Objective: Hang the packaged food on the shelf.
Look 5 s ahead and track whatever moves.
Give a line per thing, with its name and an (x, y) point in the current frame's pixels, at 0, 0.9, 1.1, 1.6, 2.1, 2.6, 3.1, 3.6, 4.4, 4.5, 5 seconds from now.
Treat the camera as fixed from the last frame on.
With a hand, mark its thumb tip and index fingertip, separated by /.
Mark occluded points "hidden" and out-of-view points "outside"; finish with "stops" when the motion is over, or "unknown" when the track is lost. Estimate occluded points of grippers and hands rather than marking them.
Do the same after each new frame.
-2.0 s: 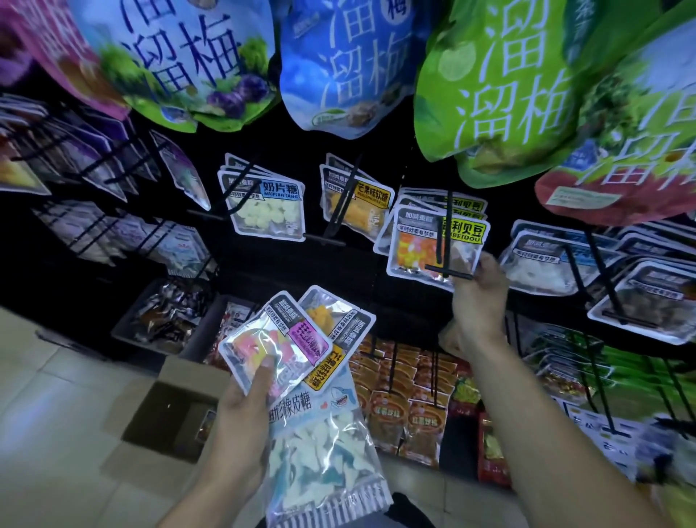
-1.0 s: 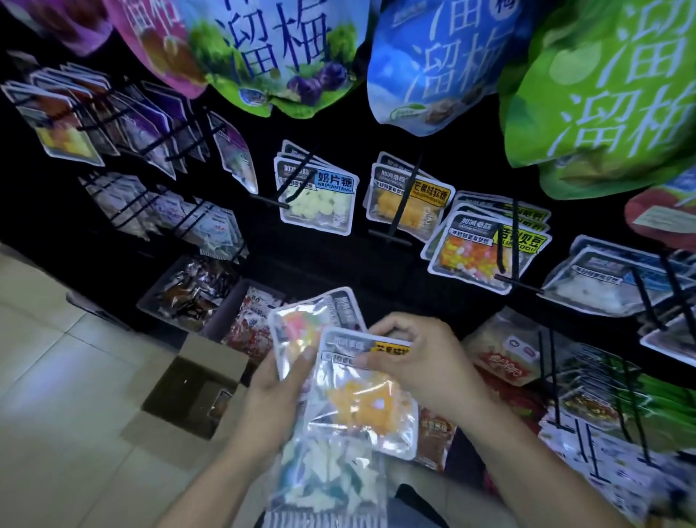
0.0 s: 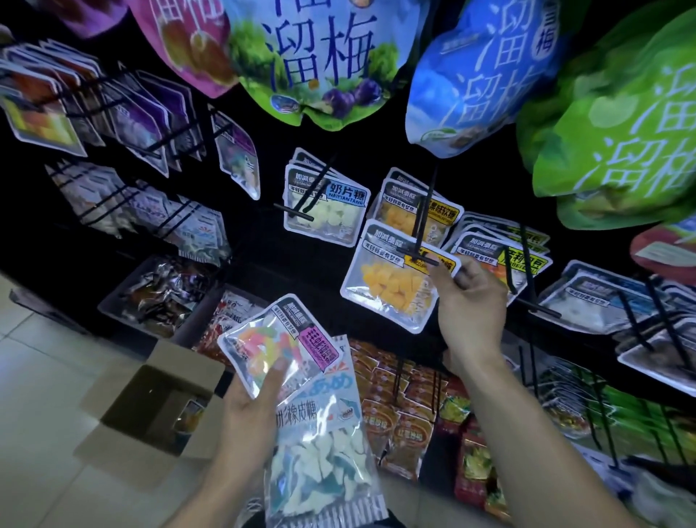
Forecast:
orange mango candy packet: (398, 275) (406, 229) (406, 229) (406, 229) (406, 229) (406, 229) hidden hidden hidden hidden hidden
gummy worm packet with pink label: (278, 348) (305, 349) (322, 356) (254, 290) (217, 199) (225, 203) (256, 164) stops
blue and white shark gummy bag: (319, 441) (319, 471) (337, 473) (231, 489) (20, 381) (21, 352) (20, 336) (125, 330) (157, 286) stops
left hand: (284, 354)/(282, 338) (312, 360)/(297, 351) (348, 416)/(326, 382) (218, 456)/(207, 446) (19, 334)/outside (13, 301)/(22, 288) (4, 291)/(9, 285) (118, 306)/(119, 307) (151, 269)/(140, 271) stops
right hand: (430, 258)/(432, 269) (309, 369)/(333, 349) (335, 359)/(347, 353) (264, 285)/(258, 285) (198, 171)/(190, 167) (198, 172)/(185, 170) (237, 155)/(246, 153) (120, 293)/(158, 306) (170, 250)/(184, 245) (170, 254)/(181, 250) (167, 252)/(182, 253)

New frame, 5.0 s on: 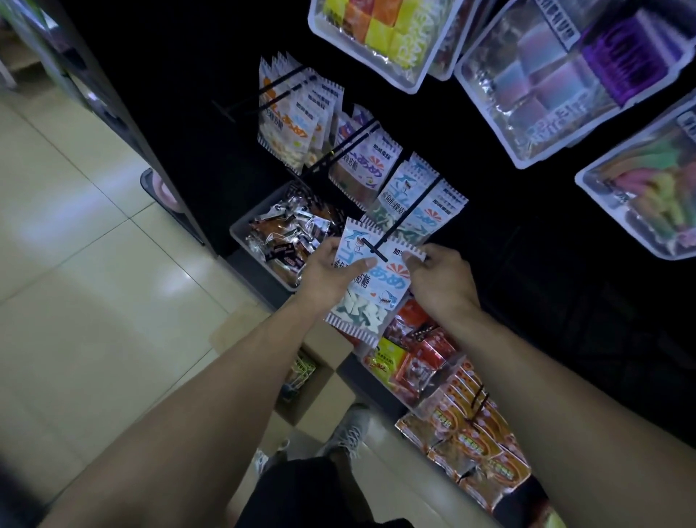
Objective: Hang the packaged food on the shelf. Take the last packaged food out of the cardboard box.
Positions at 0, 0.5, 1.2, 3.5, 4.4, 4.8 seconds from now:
blue and white shark gummy bag: (372, 283) (384, 245) (415, 224) hidden (405, 213) (405, 213)
jelly bean packet with yellow label: hidden hidden hidden hidden (337, 430) (353, 477)
blue packet of white coconut candy: hidden hidden hidden (292, 382) (277, 364) (319, 315)
left hand: (372, 260)/(355, 251) (370, 246)/(364, 230) (396, 208)/(386, 205) (269, 385)/(266, 381) (203, 362)/(229, 336) (319, 357)/(285, 278)
right hand: (408, 249)/(412, 248) (419, 233)/(416, 249) (450, 214)/(451, 204) (275, 369)/(274, 361) (301, 377)/(304, 367) (335, 355)/(344, 332)

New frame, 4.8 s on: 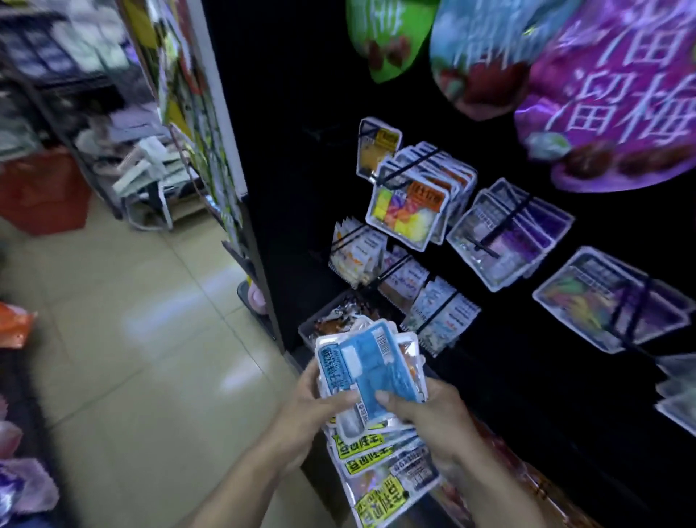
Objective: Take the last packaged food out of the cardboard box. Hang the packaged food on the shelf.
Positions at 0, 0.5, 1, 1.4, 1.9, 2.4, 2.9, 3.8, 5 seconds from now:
jelly bean packet with yellow label: (386, 484) (406, 477) (348, 397) (361, 351) (337, 381) (340, 341) (532, 396) outside outside
blue packet of white coconut candy: (368, 376) (385, 374) (315, 305) (278, 296) (305, 332) (286, 317) (398, 369) outside outside
left hand: (367, 391)/(348, 354) (388, 381)/(375, 359) (312, 307)/(326, 310) (276, 294)/(283, 297) (316, 326)/(336, 351) (322, 336)/(329, 329) (400, 377)/(405, 368) outside outside
right hand: (376, 402)/(383, 391) (394, 405)/(398, 385) (357, 389)/(375, 327) (358, 358)/(381, 336) (339, 350)/(357, 309) (345, 342)/(375, 343) (542, 425)/(556, 415) unknown

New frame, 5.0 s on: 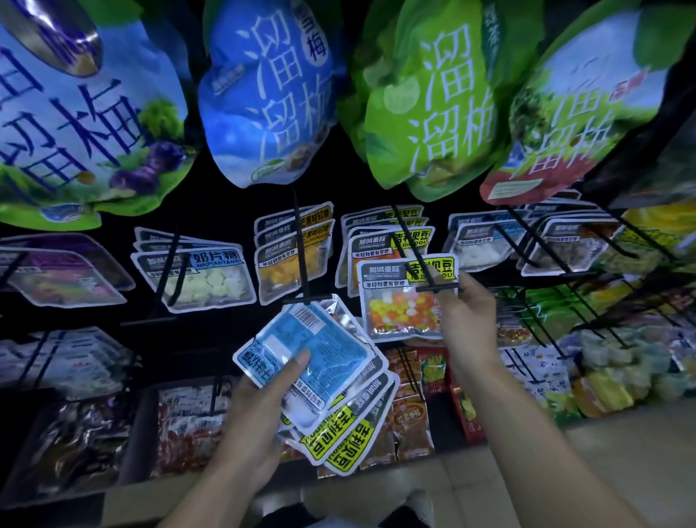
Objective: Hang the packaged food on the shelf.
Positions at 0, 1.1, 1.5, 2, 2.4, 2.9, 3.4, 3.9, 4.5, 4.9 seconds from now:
jelly bean packet with yellow label: (408, 297) (388, 262) stops
blue packet of white coconut candy: (304, 361) (309, 361) (335, 354) (316, 392) (337, 410) (259, 500) (216, 445) (432, 383) (529, 301) (513, 285)
jelly bean packet with yellow label: hidden hidden (271, 387) (240, 390) (246, 431) outside outside (294, 459) (425, 423) (443, 434)
jelly bean packet with yellow label: hidden hidden (299, 436) (291, 468) (323, 499) outside outside outside (478, 496) (502, 503)
jelly bean packet with yellow label: hidden hidden (313, 455) (313, 481) (350, 509) outside outside outside (508, 516) (533, 519)
left hand: (309, 357)/(307, 346) (309, 371)/(299, 360) (254, 376)/(264, 384) (283, 405)/(259, 398) (287, 433)/(274, 422) outside (121, 525)/(120, 516) (296, 472)/(288, 464) (437, 428)/(427, 425) (467, 427)/(442, 434)
right hand: (433, 278)/(420, 274) (341, 353)/(356, 357) (347, 362)/(346, 364) (348, 360)/(354, 323) (350, 375)/(338, 374) (274, 489)/(266, 495) (236, 418)/(228, 423) (465, 377)/(454, 374) (563, 271)/(550, 283) (541, 261)/(535, 260)

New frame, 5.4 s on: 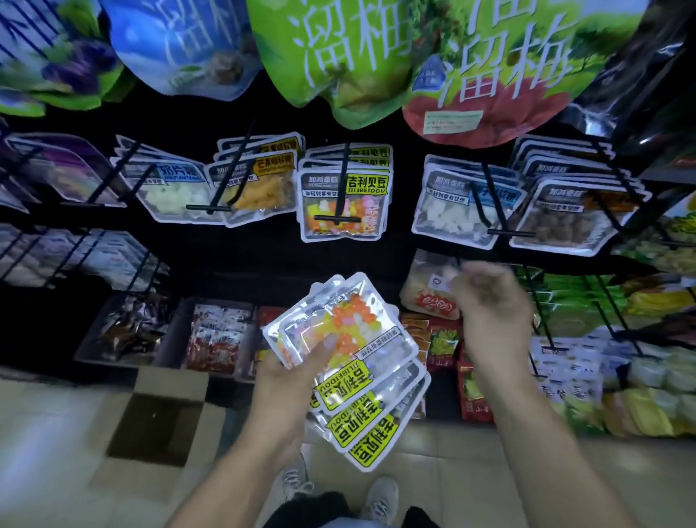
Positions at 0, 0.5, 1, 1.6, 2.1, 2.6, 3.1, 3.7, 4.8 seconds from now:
jelly bean packet with yellow label: (343, 337) (373, 309) (351, 350) (320, 330) (333, 243) (338, 242) (335, 208) stops
jelly bean packet with yellow label: hidden (300, 332) (295, 341) (267, 341) (270, 339) (262, 330) (265, 321) (312, 303) (333, 317)
jelly bean packet with yellow label: (368, 406) (347, 396) (314, 412) (301, 405) (282, 397) (277, 387) (281, 375) (292, 380) (289, 388)
jelly bean packet with yellow label: (384, 430) (360, 429) (314, 452) (314, 436) (296, 426) (291, 416) (295, 407) (309, 422) (319, 420)
silver candy packet with brown label: hidden hidden hidden hidden (313, 323) (304, 312) (307, 297) hidden (261, 319)
left hand: (337, 342)/(333, 338) (322, 325)/(328, 321) (298, 329)/(310, 330) (292, 335)/(295, 331) (270, 346)/(268, 340) (257, 335)/(263, 332) (255, 323)/(262, 323) (303, 361)/(275, 331) (267, 337)/(258, 341)
right hand: (447, 273)/(461, 267) (384, 323)/(414, 293) (341, 327)/(345, 339) (335, 301)/(334, 294) (364, 222)/(351, 214) (368, 225)/(358, 218) (362, 222)/(385, 216) (349, 298)/(353, 308) (352, 281)/(351, 282)

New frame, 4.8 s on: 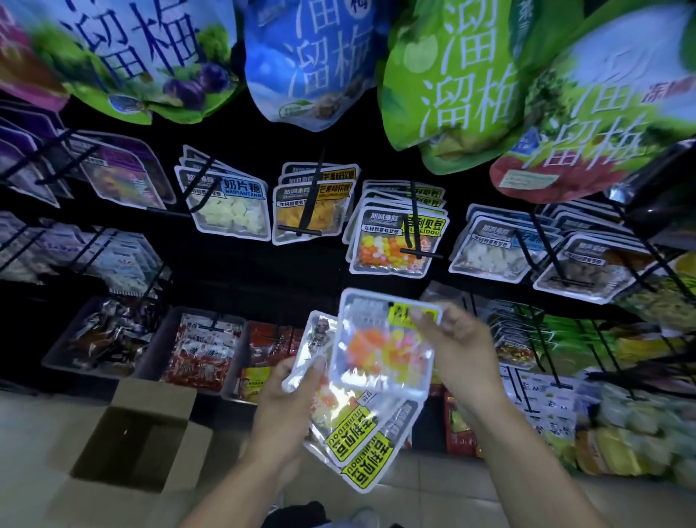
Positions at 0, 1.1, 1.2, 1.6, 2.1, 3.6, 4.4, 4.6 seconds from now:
jelly bean packet with yellow label: (386, 343) (395, 246) (395, 246) (395, 246) (395, 246) hidden hidden hidden
jelly bean packet with yellow label: (343, 412) (322, 368) (321, 365) (359, 357) (397, 328) (399, 258) (399, 234) (399, 234)
jelly bean packet with yellow label: (375, 446) (356, 415) (358, 414) (357, 425) (336, 388) (325, 386) (387, 301) (406, 280)
silver candy packet with brown label: (315, 340) (303, 314) (297, 313) (319, 326) (297, 350) (298, 336) (294, 338) (296, 344)
left hand: (321, 358)/(311, 362) (293, 342)/(294, 342) (296, 341)/(294, 342) (355, 388)/(332, 362) (338, 379)/(306, 357) (292, 367)/(291, 354) (276, 348)/(271, 341) (280, 350)/(269, 344)
right hand: (413, 311)/(411, 312) (412, 276)/(431, 274) (370, 337)/(392, 324) (387, 353)/(381, 363) (404, 301)/(413, 304) (426, 231)/(427, 232) (407, 305)/(405, 303) (423, 257)/(426, 256)

